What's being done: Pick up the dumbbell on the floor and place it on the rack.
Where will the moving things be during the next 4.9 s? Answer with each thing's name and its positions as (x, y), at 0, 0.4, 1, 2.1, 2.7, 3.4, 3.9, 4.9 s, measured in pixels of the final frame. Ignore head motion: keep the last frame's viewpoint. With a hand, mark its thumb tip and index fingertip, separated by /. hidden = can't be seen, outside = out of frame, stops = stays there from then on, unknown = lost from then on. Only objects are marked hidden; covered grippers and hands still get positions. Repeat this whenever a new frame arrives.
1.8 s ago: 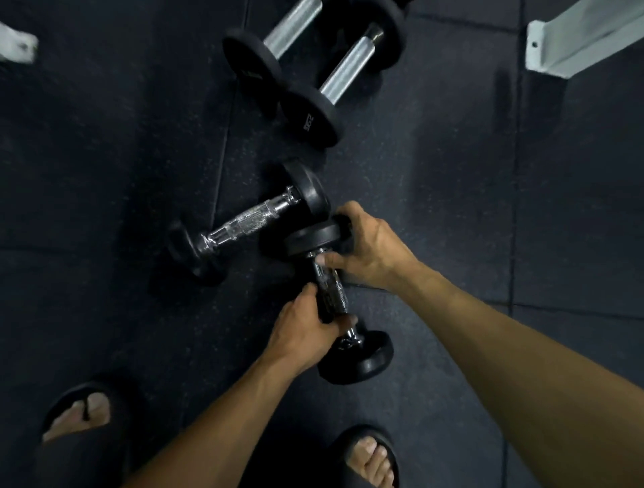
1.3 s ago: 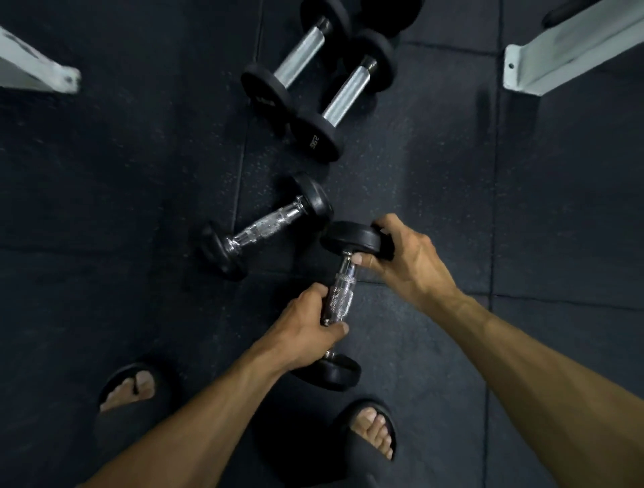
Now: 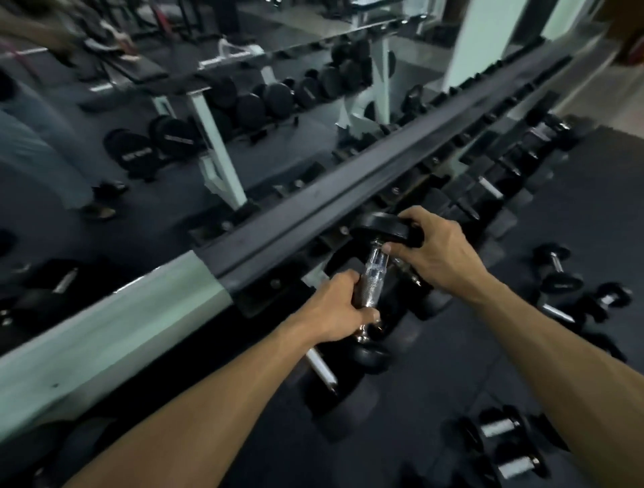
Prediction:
black dumbbell with contoured chrome handle: (371, 287) (281, 245) (258, 240) stops
black dumbbell with contoured chrome handle: outside outside outside outside outside outside outside (539, 404)
left hand: (379, 314)/(369, 294) (295, 260)/(283, 249) (271, 246)/(257, 243) (376, 288)/(368, 256) (574, 480)/(563, 446) outside outside (527, 424)/(525, 411)
right hand: (380, 246)/(393, 224) (273, 211)/(273, 193) (243, 213)/(237, 199) (396, 252)/(400, 226) (637, 487)/(642, 464) outside outside (561, 388)/(563, 370)

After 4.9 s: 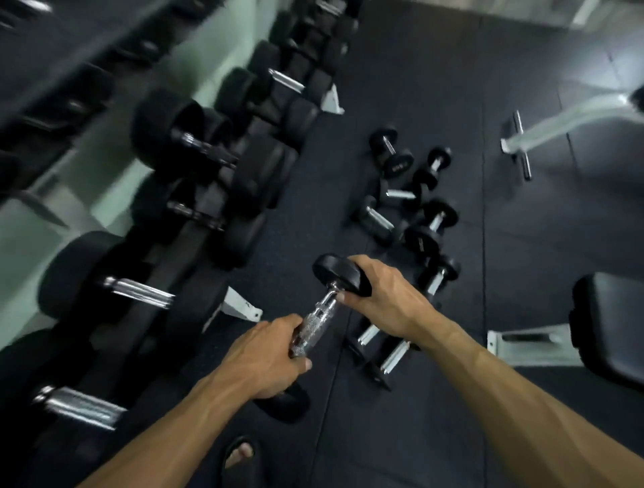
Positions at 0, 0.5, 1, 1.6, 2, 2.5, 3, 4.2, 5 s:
black dumbbell with contoured chrome handle: (313, 328) (56, 203) outside outside outside outside outside stops
left hand: (313, 358)/(302, 345) (40, 249)/(5, 229) outside outside outside outside outside (393, 312)/(387, 302) (365, 347)/(368, 330)
right hand: (337, 294)/(338, 268) (29, 124)/(36, 85) outside outside outside outside outside (433, 304)/(434, 293) (390, 321)/(392, 313)

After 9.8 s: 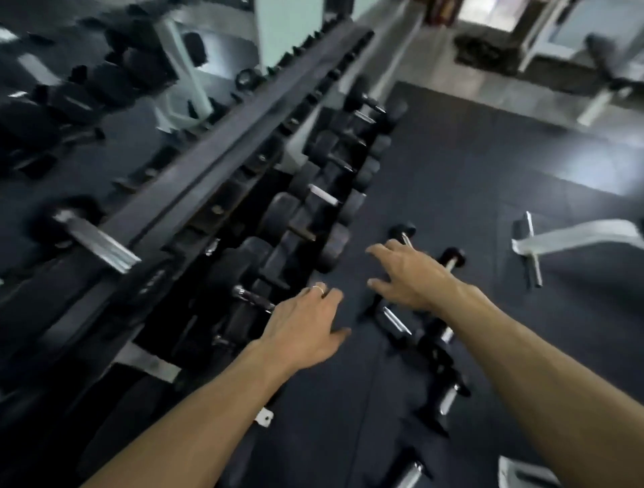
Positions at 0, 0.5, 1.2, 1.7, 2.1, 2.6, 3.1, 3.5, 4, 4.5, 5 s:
thin-headed black dumbbell with straight chrome handle: (409, 477) (409, 477) (409, 477) (405, 480) (414, 465) (449, 417) (494, 369) (458, 286) (313, 187) (214, 163) (175, 174)
left hand: (354, 321)/(342, 290) (485, 459)/(470, 427) outside/(404, 472) outside/(400, 475) (402, 485)/(407, 460) (435, 442)/(440, 411) (475, 402)/(479, 363) (445, 324)/(442, 282) (313, 223)/(304, 188) (235, 187)/(214, 173) (202, 184)/(171, 180)
right hand: (367, 279)/(367, 248) (493, 418)/(489, 388) (431, 475)/(433, 458) (419, 465)/(419, 454) (429, 449)/(430, 443) (471, 397)/(470, 387) (527, 342)/(524, 328) (494, 249)/(487, 233) (334, 149)/(326, 136) (210, 122)/(200, 119) (154, 142)/(139, 141)

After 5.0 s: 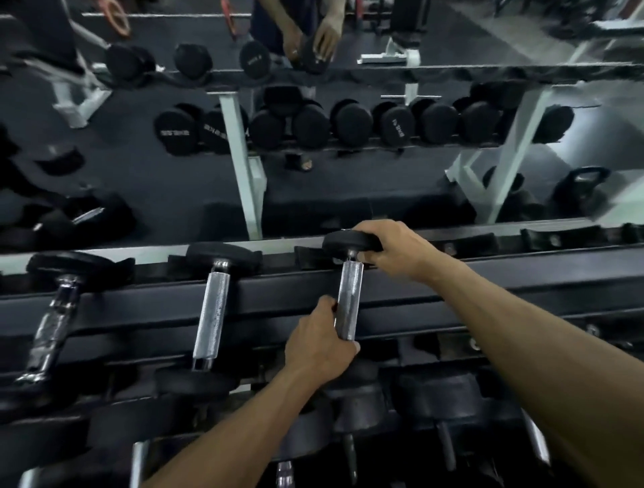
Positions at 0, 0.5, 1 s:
left hand: (357, 341)/(339, 303) (363, 334)/(345, 304) (370, 333)/(361, 304)
right hand: (360, 258)/(349, 246) (363, 253)/(353, 239) (393, 254)/(397, 225)

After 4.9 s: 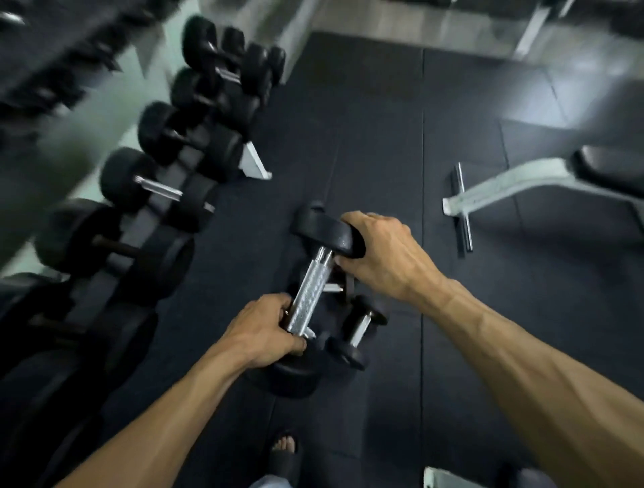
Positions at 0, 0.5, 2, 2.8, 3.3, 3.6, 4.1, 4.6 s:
thick-headed black dumbbell with straight chrome handle: (309, 297) (93, 89) outside outside outside hidden hidden hidden
left hand: (304, 347)/(293, 326) (128, 169)/(97, 145) outside outside (74, 88)/(71, 82) (255, 144)/(253, 129) (347, 271)/(342, 260) (315, 322)/(318, 313)
right hand: (339, 257)/(337, 233) (113, 15)/outside outside outside (107, 32)/(119, 3) (286, 107)/(301, 84) (377, 255)/(384, 241) (326, 327)/(340, 324)

